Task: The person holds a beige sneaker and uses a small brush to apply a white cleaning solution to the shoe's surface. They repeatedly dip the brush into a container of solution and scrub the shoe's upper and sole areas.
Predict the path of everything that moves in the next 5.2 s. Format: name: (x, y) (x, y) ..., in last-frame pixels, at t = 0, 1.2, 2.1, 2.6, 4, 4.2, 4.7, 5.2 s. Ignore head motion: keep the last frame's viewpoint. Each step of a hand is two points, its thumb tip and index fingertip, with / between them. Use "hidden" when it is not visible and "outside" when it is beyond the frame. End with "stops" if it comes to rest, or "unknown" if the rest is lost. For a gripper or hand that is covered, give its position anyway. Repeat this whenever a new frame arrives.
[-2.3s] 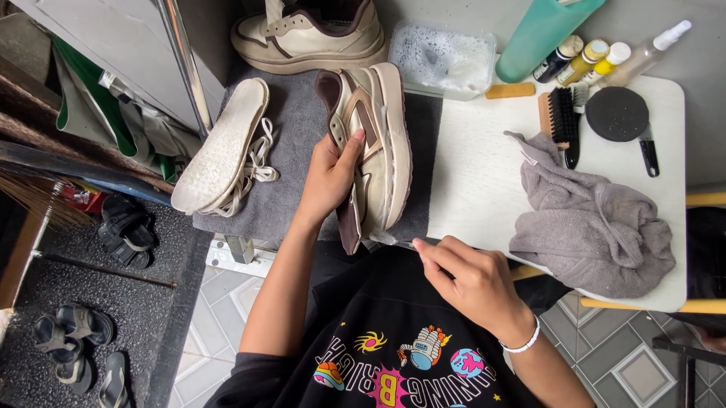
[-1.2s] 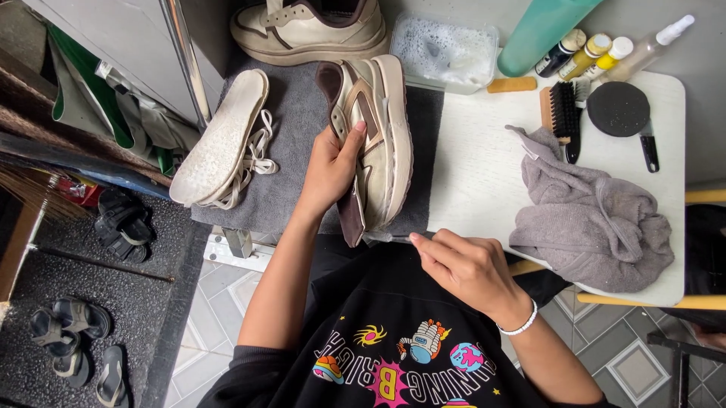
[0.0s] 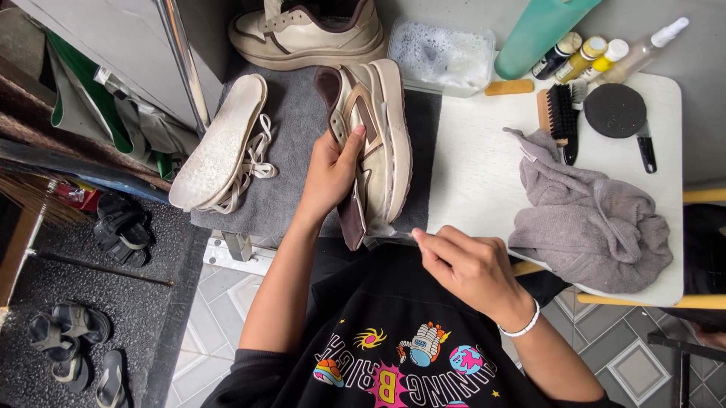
beige and brown sneaker: (369, 150) (368, 149) (365, 152) (368, 151) (363, 145) (369, 148) (359, 136) (359, 136)
small clear toothbrush: (411, 236) (421, 226) (418, 226) (410, 230) (427, 222) (431, 196) (438, 194) (429, 188)
left hand: (359, 131)/(358, 153) (358, 130)/(356, 153) (357, 132)/(355, 154) (355, 127)/(363, 138) (347, 134)/(341, 117) (350, 129)/(344, 113) (427, 169)/(395, 204) outside
right hand: (427, 239)/(419, 243) (435, 230)/(426, 231) (432, 230)/(429, 239) (427, 233)/(418, 235) (443, 223)/(450, 235) (445, 200)/(448, 210) (431, 195)/(434, 199) (441, 194)/(436, 192)

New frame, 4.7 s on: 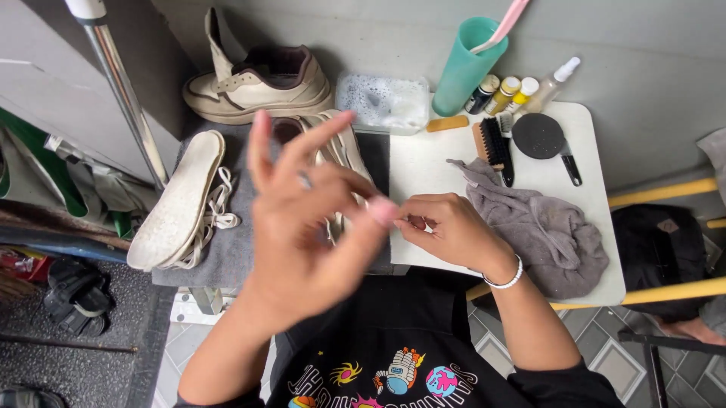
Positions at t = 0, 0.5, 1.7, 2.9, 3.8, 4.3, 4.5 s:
beige and brown sneaker: (331, 164) (331, 164) (341, 183) stops
small clear toothbrush: (406, 221) (398, 216) (406, 189) (394, 226) (398, 240) stops
left hand: (387, 203)/(362, 236) outside (334, 177)/(331, 183) (316, 173)/(322, 165) (317, 176)/(324, 171) stops
right hand: (400, 223)/(403, 226) (409, 221)/(405, 219) (421, 193)/(411, 194) (410, 233)/(404, 234) (411, 245)/(405, 249) (411, 245)/(404, 248) (411, 243)/(401, 243)

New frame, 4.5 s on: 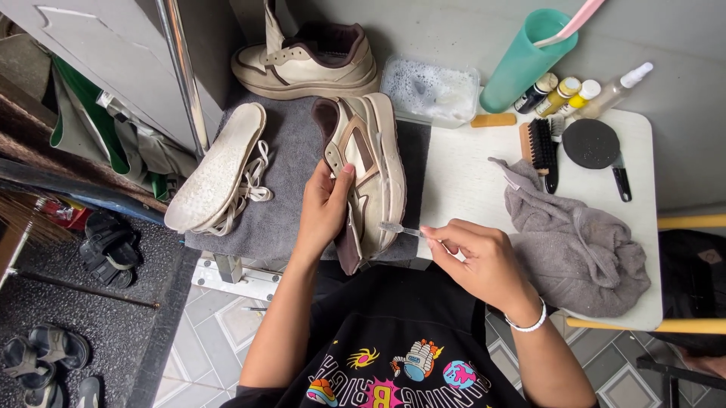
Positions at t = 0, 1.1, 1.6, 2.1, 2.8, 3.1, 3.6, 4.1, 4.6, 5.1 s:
small clear toothbrush: (421, 233) (421, 230) (419, 221) (406, 254) (403, 261) (398, 262) (400, 260) (412, 245) (405, 252) (413, 232)
left hand: (344, 162)/(351, 161) (338, 203)/(336, 195) (336, 174)/(335, 196) stops
right hand: (434, 242)/(424, 241) (437, 238)/(428, 238) (433, 229)/(424, 230) (421, 257)/(419, 265) (415, 262)/(412, 269) (410, 262)/(409, 270) (411, 263)/(409, 271) (421, 250)/(421, 260) (417, 256)/(417, 264) (427, 240)/(414, 235)

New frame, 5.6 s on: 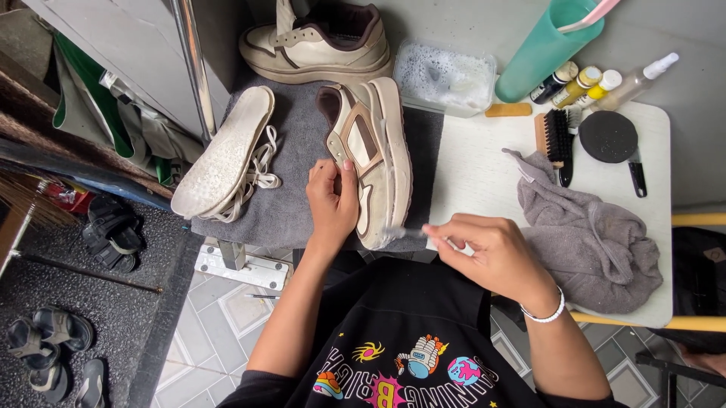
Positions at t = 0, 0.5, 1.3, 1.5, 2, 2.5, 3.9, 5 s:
small clear toothbrush: (423, 233) (432, 229) (438, 215) (434, 215) (432, 216) (428, 184) (423, 185) (418, 225)
right hand: (437, 240)/(427, 243) (444, 237)/(438, 242) (450, 226)/(446, 229) (447, 227)/(443, 228) (445, 222)/(437, 224) (447, 189)/(438, 188) (442, 192)/(436, 194) (434, 229)/(432, 235)

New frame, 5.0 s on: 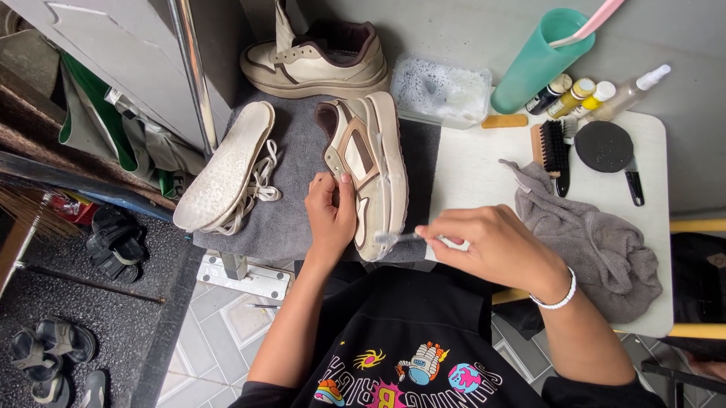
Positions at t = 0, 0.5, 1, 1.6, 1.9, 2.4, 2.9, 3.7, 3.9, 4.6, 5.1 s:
small clear toothbrush: (416, 237) (420, 198) (415, 238) (424, 135) (417, 142) (423, 169) (419, 127) (419, 190) (427, 141) (430, 179) (428, 157)
right hand: (432, 240)/(431, 246) (433, 207)/(431, 209) (430, 241)/(422, 242) (437, 139)/(432, 142) (431, 149)/(432, 152) (439, 175)/(438, 178) (430, 131)/(424, 130) (432, 195)/(429, 199) (435, 145)/(430, 144) (438, 186)/(434, 189) (439, 163)/(431, 160)

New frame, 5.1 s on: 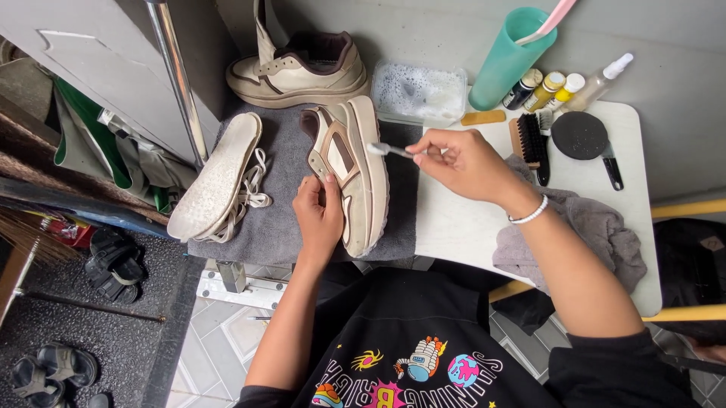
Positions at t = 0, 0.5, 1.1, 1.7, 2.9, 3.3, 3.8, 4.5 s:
small clear toothbrush: (408, 154) (393, 152) (405, 203) (412, 124) (439, 139) (436, 126) (399, 126) (405, 132)
right hand: (419, 159)/(411, 157) (403, 159)/(398, 160) (424, 205)/(417, 208) (420, 137)/(415, 122) (443, 149)/(435, 139) (444, 145)/(432, 125) (405, 132)/(398, 120) (420, 159)/(410, 137)

